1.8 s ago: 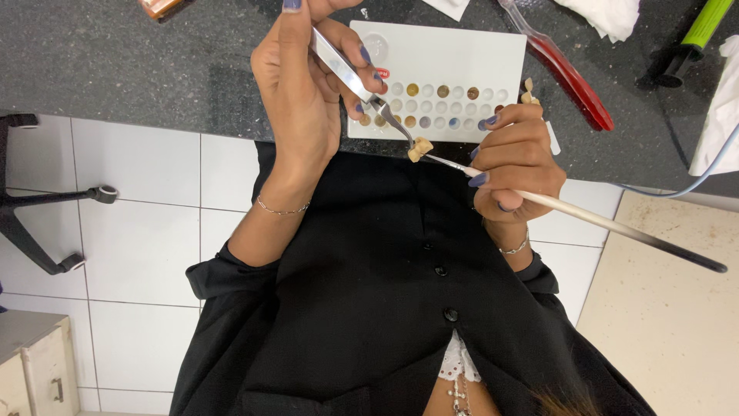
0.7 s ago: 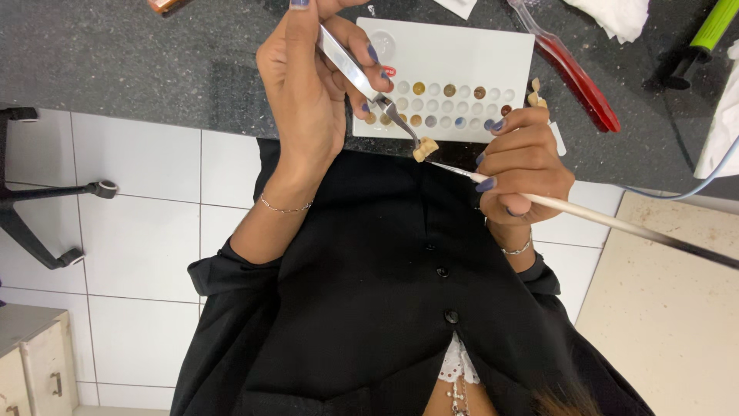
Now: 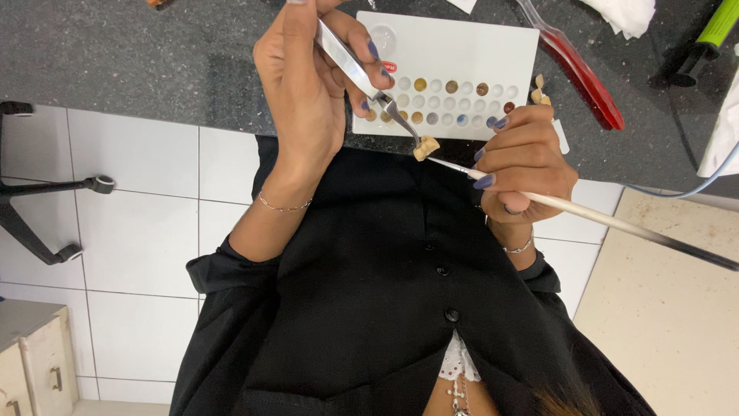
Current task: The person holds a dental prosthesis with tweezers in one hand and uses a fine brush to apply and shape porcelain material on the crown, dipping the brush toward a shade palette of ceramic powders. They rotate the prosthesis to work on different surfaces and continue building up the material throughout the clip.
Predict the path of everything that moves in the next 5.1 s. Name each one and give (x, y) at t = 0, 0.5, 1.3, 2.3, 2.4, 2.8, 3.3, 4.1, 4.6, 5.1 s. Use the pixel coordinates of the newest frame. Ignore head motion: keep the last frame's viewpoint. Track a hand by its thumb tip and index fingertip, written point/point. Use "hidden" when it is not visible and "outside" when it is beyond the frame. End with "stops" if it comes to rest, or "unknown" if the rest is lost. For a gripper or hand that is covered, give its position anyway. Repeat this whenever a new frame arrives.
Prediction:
metal tweezers: (357, 75) (358, 74) (358, 74) (336, 71) (329, 74) (352, 33) (327, 14) (334, 79) (328, 89) (330, 90)
ceramic dental prosthesis: (426, 148) (426, 148) (424, 147) (413, 132) (407, 133) (452, 66) (429, 48) (424, 112) (414, 124) (415, 126)
fine white-handled brush: (582, 211) (592, 213) (575, 221) (603, 191) (604, 192) (600, 185) (564, 169) (566, 182) stops
left hand: (296, 10)/(356, 6) (298, 10)/(354, 7) (296, 10)/(353, 8) (241, 7)/(313, 33) (226, 12)/(301, 41) (250, 8)/(288, 17) (230, 6)/outside outside/(263, 68) (227, 8)/(259, 75) (228, 7)/(260, 73)
right hand: (504, 210)/(488, 181) (527, 210)/(506, 178) (498, 215)/(484, 185) (590, 186)/(572, 162) (586, 189)/(569, 165) (582, 184)/(573, 162) (505, 145)/(497, 130) (548, 189)/(529, 164) (523, 189)/(502, 169) (530, 188)/(507, 164)

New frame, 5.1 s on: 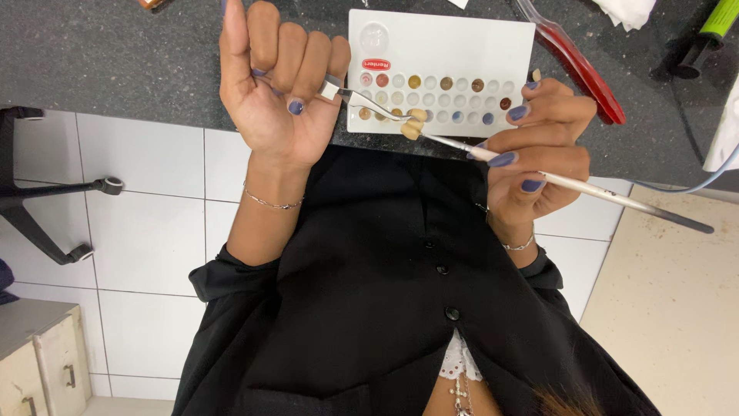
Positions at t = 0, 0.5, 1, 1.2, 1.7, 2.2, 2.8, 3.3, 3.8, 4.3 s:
fine white-handled brush: (566, 183) (569, 176) (568, 179) (570, 174) (572, 179) (572, 167) (565, 183) (572, 195) stops
right hand: (528, 185)/(506, 161) (535, 180)/(519, 153) (531, 182)/(514, 159) (531, 177)/(514, 152) (529, 189)/(514, 164) (535, 164)/(520, 142) (525, 186)/(507, 164) (528, 201)/(506, 174) stops

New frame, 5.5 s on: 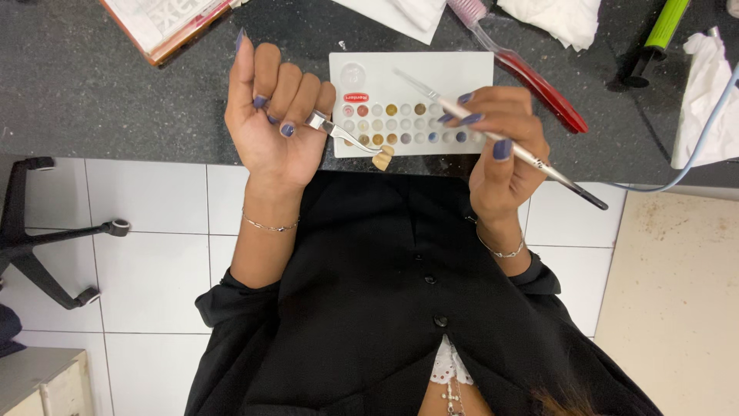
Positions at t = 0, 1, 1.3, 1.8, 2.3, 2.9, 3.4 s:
metal tweezers: (314, 119) (314, 114) (314, 112) (315, 113) (313, 114) (310, 135) (312, 138)
ceramic dental prosthesis: (383, 157) (385, 150) (385, 149) (386, 147) (384, 150) (357, 188) (354, 198)
fine white-handled brush: (499, 138) (486, 148) (490, 145) (489, 145) (493, 139) (491, 120) (468, 111)
left hand: (238, 44)/(260, 110) (240, 41)/(258, 107) (238, 41)/(259, 106) (238, 40)/(259, 106) (239, 41)/(259, 106) (247, 39)/(265, 99) (257, 36)/(278, 93)
right hand: (492, 139)/(473, 123) (470, 141)/(456, 129) (475, 137)/(457, 130) (473, 139)/(457, 131) (482, 136)/(485, 121) (471, 114)/(465, 108) (458, 113)/(453, 99)

